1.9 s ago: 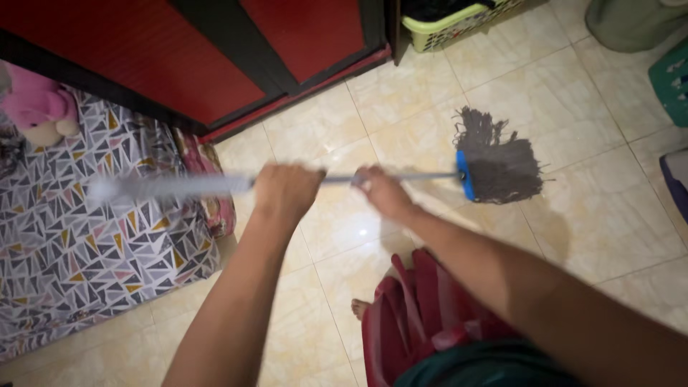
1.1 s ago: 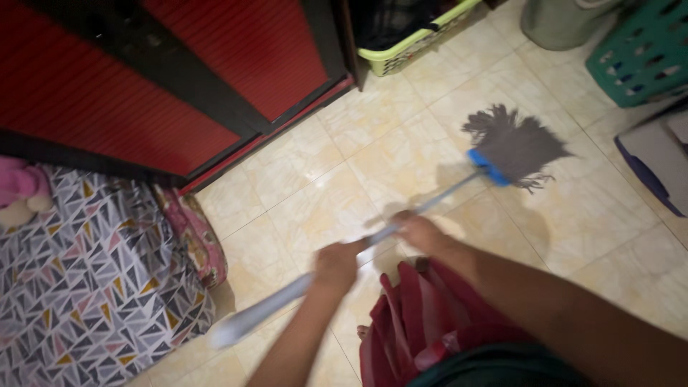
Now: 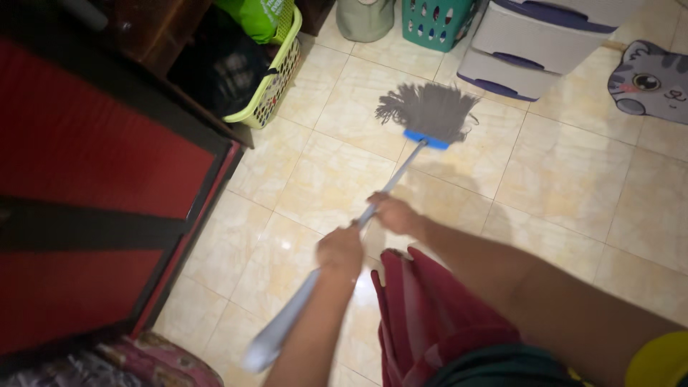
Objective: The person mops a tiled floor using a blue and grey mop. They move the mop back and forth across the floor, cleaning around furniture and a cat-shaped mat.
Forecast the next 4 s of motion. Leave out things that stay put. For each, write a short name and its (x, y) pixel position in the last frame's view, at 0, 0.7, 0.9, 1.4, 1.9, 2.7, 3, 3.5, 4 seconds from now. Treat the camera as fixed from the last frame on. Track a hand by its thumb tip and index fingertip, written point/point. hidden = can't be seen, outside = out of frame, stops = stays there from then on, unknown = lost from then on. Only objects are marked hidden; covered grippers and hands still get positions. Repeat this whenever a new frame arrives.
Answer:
blue and grey string mop: (426, 141) (429, 139) (447, 112) (450, 157) (463, 154) (431, 189) (460, 162) (455, 187) (407, 287)
left hand: (353, 232)/(353, 231) (380, 230)/(370, 225) (406, 193)/(402, 189) (319, 282)/(323, 258) (357, 262)/(354, 253) (333, 332)/(328, 307) (400, 233)/(394, 239) (407, 274)/(406, 267) outside
right hand: (376, 212)/(370, 200) (387, 213)/(381, 202) (410, 180)/(405, 162) (357, 251)/(349, 239) (387, 232)/(380, 227) (362, 275)/(363, 261) (413, 217)/(408, 205) (415, 244)/(411, 224) (348, 349)/(350, 332)

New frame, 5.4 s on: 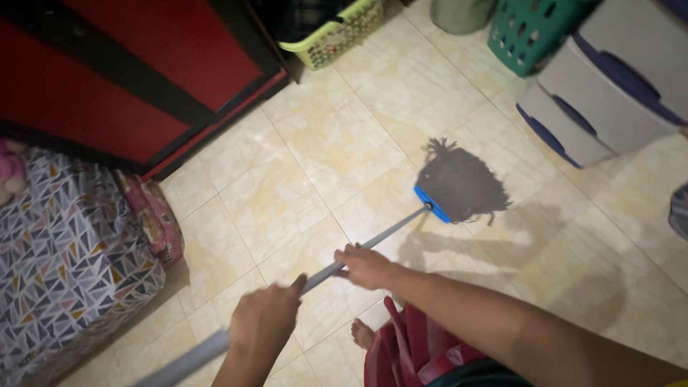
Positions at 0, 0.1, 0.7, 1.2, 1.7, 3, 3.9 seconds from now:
blue and grey string mop: (430, 205) (424, 200) (529, 177) (477, 233) (519, 244) (616, 251) outside
left hand: (296, 301)/(303, 276) (289, 318)/(295, 289) (464, 267)/(458, 259) (367, 320)/(369, 310) (401, 333)/(402, 313) (503, 324)/(493, 317) (623, 231)/(609, 200)
right hand: (341, 270)/(340, 258) (333, 280)/(336, 264) (477, 239)/(473, 227) (404, 292)/(399, 281) (435, 298)/(433, 292) (523, 298)/(516, 290) (625, 206)/(611, 198)

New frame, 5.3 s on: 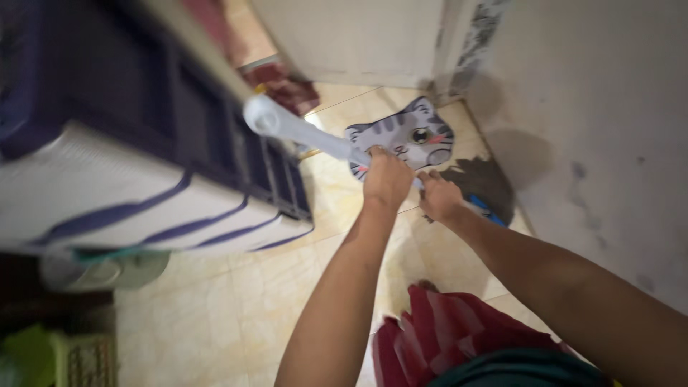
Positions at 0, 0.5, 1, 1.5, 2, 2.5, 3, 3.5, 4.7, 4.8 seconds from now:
blue and grey string mop: (484, 212) (507, 178) (506, 152) (502, 154) (505, 159) (489, 166) (490, 169) (494, 172) (498, 165) (497, 166)
grey cat-shaped mat: (401, 140) (401, 140) (401, 140) (401, 140) (401, 140) (403, 144) (402, 159) (413, 156) (389, 171) (391, 169)
left hand: (404, 175)/(396, 173) (434, 117)/(416, 118) (426, 99)/(423, 101) (427, 105)/(424, 110) (434, 131)/(439, 127) (409, 175)/(405, 175) (382, 183)/(359, 175) (370, 174)/(368, 177) (349, 190)/(343, 193) (355, 181)/(349, 183)
right hand: (423, 193)/(419, 175) (442, 143)/(442, 130) (442, 125)/(443, 110) (440, 131)/(442, 120) (460, 117)/(465, 115) (436, 136)/(441, 137) (421, 137)/(428, 137) (412, 147)/(419, 144) (415, 138)/(421, 135) (416, 138)/(422, 136)

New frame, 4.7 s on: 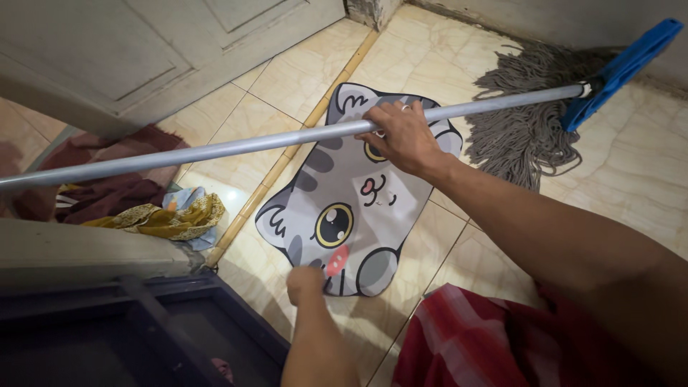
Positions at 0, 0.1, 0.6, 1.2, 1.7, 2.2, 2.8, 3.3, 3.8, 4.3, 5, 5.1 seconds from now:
blue and grey string mop: (591, 88) (592, 92) (568, 87) (582, 190) (558, 298) (548, 296) (567, 234) (483, 42) (616, 146) (614, 346) outside outside
grey cat-shaped mat: (353, 188) (354, 184) (344, 175) stops
left hand: (317, 267)/(312, 277) (316, 248)/(311, 256) (313, 204)/(276, 198) (521, 39)/(470, 86) (537, 336)/(489, 319) outside outside (459, 253)/(430, 225) (560, 350)/(528, 321) outside outside outside
right hand: (360, 139)/(367, 125) (362, 139)/(369, 125) (387, 117)/(390, 103) (454, 130)/(465, 88) (410, 285)/(404, 260) outside/(445, 345) (464, 350)/(475, 313) (396, 201)/(401, 172) (493, 275)/(497, 246) outside/(453, 384) outside outside

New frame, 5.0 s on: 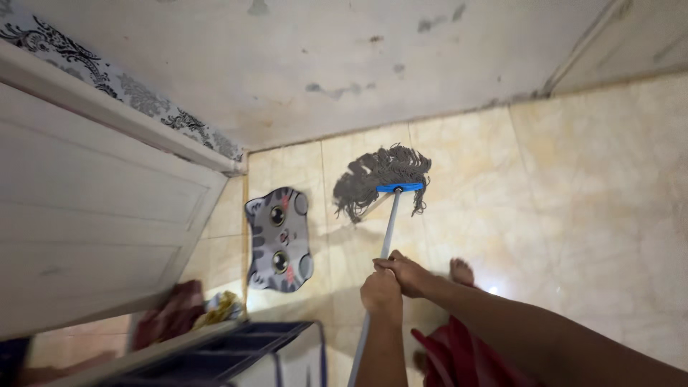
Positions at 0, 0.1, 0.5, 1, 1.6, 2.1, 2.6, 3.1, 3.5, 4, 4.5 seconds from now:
blue and grey string mop: (399, 188) (404, 178) (396, 194) (347, 242) (420, 201) (414, 270) (426, 194) (433, 226) (399, 246) (497, 152) (504, 167)
left hand: (388, 276)/(383, 276) (402, 260)/(397, 260) (362, 317)/(364, 319) (329, 367)/(329, 367) (404, 258)/(402, 252) (376, 367)/(379, 369) (416, 259)/(416, 255) (381, 345)/(379, 333) (342, 360)/(340, 360) (449, 213)/(447, 217) (449, 238)/(444, 233)
right hand: (385, 275)/(375, 261) (404, 266)/(388, 251) (371, 305)/(376, 303) (335, 348)/(333, 347) (407, 268)/(400, 262) (387, 360)/(379, 349) (422, 263)/(412, 257) (388, 330)/(382, 329) (350, 352)/(347, 341) (458, 217)/(442, 209) (450, 237)/(441, 229)

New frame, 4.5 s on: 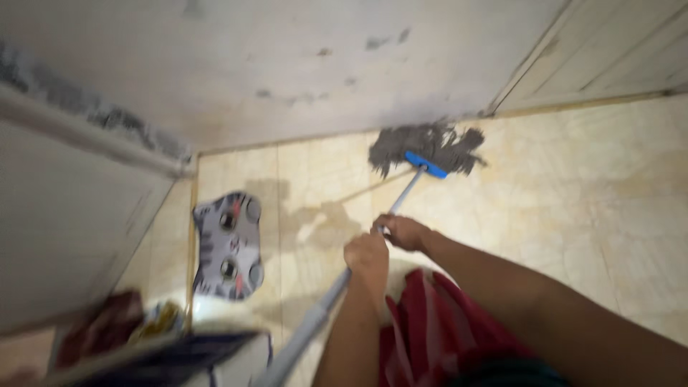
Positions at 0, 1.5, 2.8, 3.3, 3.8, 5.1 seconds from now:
blue and grey string mop: (425, 166) (444, 148) (487, 167) (386, 224) (366, 225) (410, 271)
left hand: (375, 238)/(372, 233) (416, 210)/(412, 205) (436, 227)/(433, 224) (320, 315)/(322, 298) (315, 332)/(312, 320) (367, 353)/(360, 344)
right hand: (380, 236)/(371, 228) (411, 210)/(406, 199) (431, 222)/(430, 216) (336, 298)/(326, 293) (334, 316)/(318, 309) (362, 341)/(355, 321)

